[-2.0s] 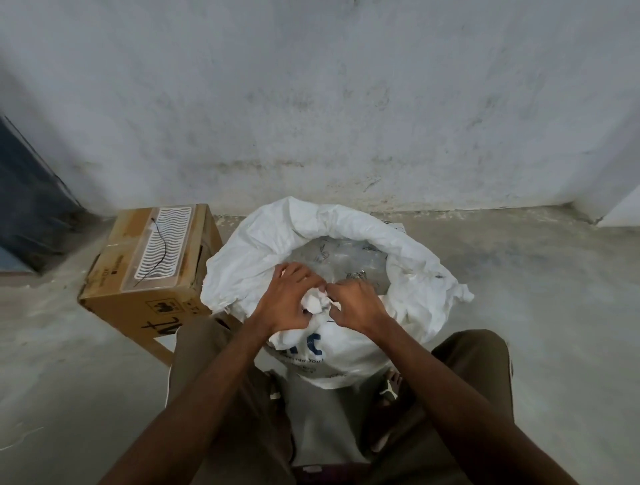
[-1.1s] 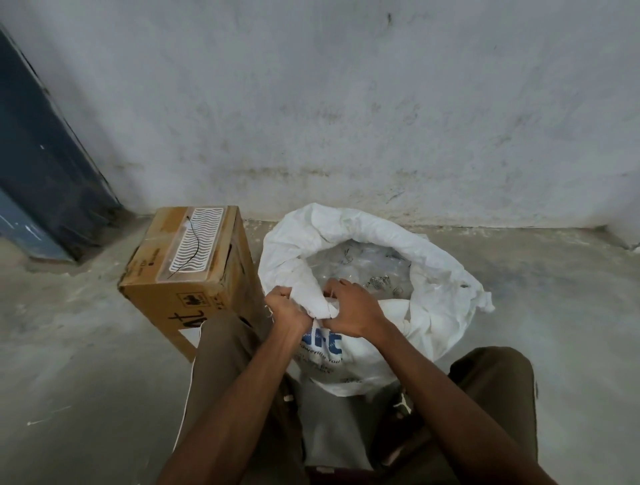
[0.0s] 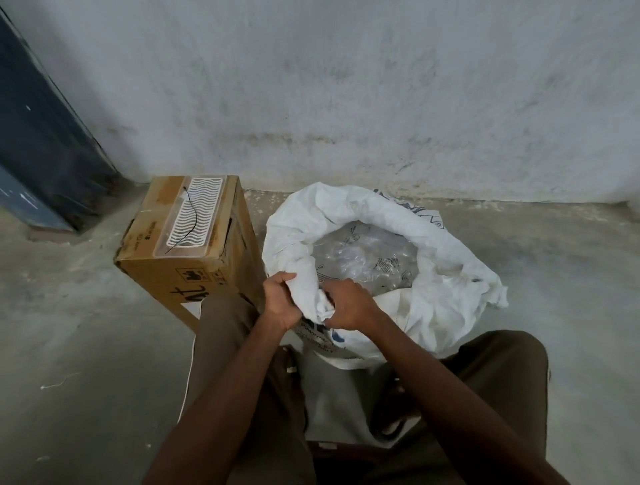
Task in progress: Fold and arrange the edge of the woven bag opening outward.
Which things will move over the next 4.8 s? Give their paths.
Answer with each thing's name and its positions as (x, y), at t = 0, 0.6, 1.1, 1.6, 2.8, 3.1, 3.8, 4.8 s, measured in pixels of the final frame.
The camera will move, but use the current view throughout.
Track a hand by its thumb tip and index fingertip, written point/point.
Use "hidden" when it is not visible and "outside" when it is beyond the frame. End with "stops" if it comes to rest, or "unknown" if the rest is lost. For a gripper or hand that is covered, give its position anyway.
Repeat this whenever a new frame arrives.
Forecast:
left hand: (299, 276)/(310, 266) (289, 281)/(307, 278) (287, 260)/(273, 265) (280, 254)/(289, 253) (307, 248)/(288, 222) (290, 234)/(289, 244) (337, 201)/(332, 202) (333, 207)/(334, 211)
right hand: (323, 323)/(328, 299) (323, 322)/(333, 298) (323, 317)/(323, 294) (331, 315)/(322, 299) (312, 232)/(309, 223) (339, 232)/(314, 196) (354, 214)/(351, 198) (389, 234)/(395, 203)

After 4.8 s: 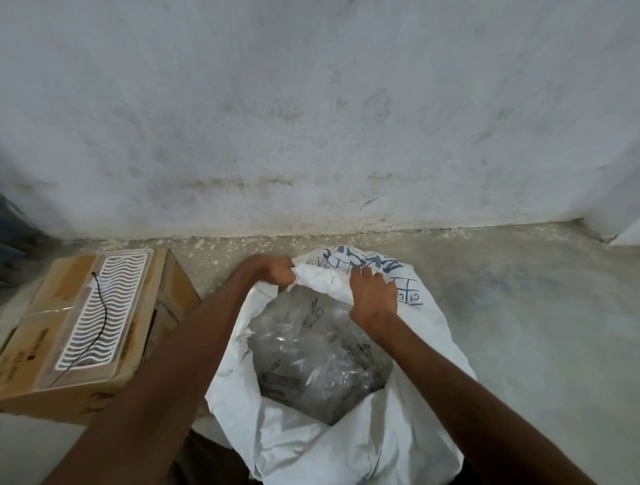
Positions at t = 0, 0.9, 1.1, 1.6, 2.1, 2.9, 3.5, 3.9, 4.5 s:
white woven sack: (338, 370) (335, 369) (338, 368) (327, 368) (329, 366) (319, 374) (322, 380) (324, 370) (330, 381)
left hand: (284, 284)/(287, 288) (338, 303)/(345, 257) (366, 305)/(378, 265) (361, 296)/(363, 267) (388, 296)/(386, 282) (403, 308)/(405, 298) (416, 328)/(424, 311) (417, 312)/(435, 295) (382, 405)/(389, 367)
right hand: (354, 312)/(358, 272) (378, 309)/(391, 296) (381, 311)/(382, 298) (392, 333)/(406, 320) (387, 329)/(403, 306) (397, 345)/(430, 321) (430, 360)/(415, 350) (427, 356)/(425, 351) (462, 346)/(439, 331)

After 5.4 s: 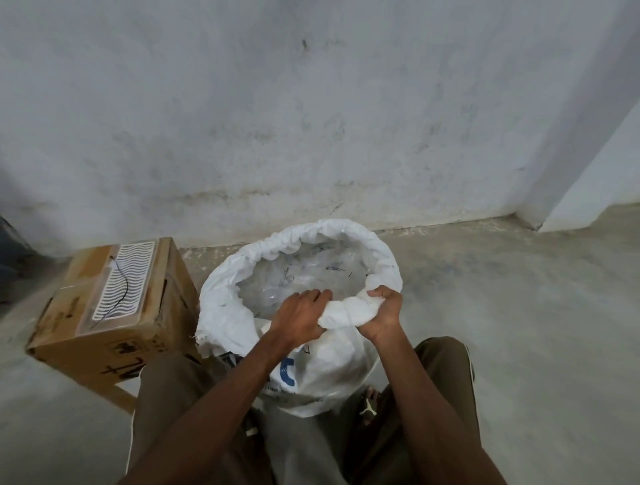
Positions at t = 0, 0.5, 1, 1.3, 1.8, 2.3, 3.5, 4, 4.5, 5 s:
left hand: (326, 326)/(326, 302) (312, 313)/(326, 307) (322, 332)/(321, 317) (314, 340)/(322, 324) (304, 360)/(309, 322) (285, 337)/(294, 340) (286, 361)/(297, 353) (253, 334)/(230, 351) (249, 332)/(257, 326) (240, 320)/(212, 332)
right hand: (366, 296)/(359, 287) (342, 288)/(342, 293) (346, 300)/(358, 310) (350, 316)/(392, 299) (350, 337)/(343, 321) (318, 358)/(317, 318) (300, 373)/(306, 346) (321, 388)/(312, 367) (280, 371)/(288, 336) (288, 376)/(277, 356)

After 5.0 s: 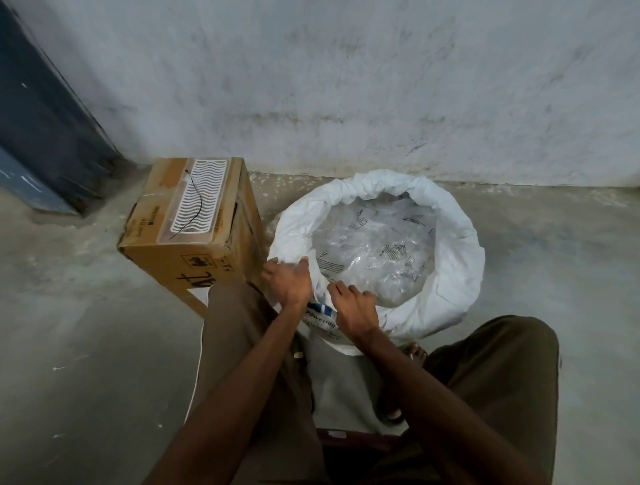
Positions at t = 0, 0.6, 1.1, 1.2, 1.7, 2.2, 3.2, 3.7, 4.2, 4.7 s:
left hand: (307, 258)/(278, 264) (279, 259)/(297, 257) (297, 232)/(288, 239) (294, 240)/(289, 244) (285, 238)/(297, 241) (286, 223)/(291, 236) (314, 201)/(317, 209) (309, 195)/(311, 206) (335, 185)/(335, 192) (373, 185)/(363, 176)
right hand: (347, 322)/(338, 301) (309, 309)/(320, 291) (321, 303)/(319, 286) (320, 305)/(319, 287) (309, 275)/(314, 273) (320, 219)/(308, 215) (323, 192)/(333, 200) (355, 189)/(354, 192) (354, 171)/(362, 178) (383, 168)/(388, 182)

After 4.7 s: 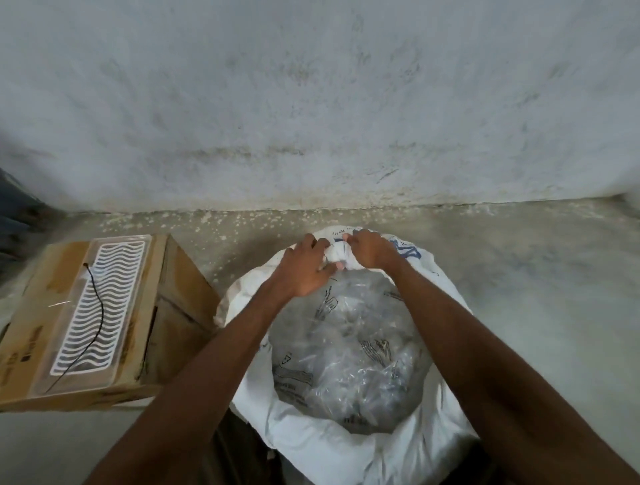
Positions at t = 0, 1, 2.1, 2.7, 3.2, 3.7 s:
left hand: (337, 264)/(325, 248) (351, 244)/(342, 256) (303, 225)/(299, 235) (317, 257)/(311, 249) (302, 260)/(290, 264) (310, 285)/(318, 254)
right hand: (348, 235)/(357, 247) (391, 231)/(396, 253) (402, 233)/(410, 253) (399, 254)/(402, 256) (407, 261)/(401, 269) (399, 291)/(401, 256)

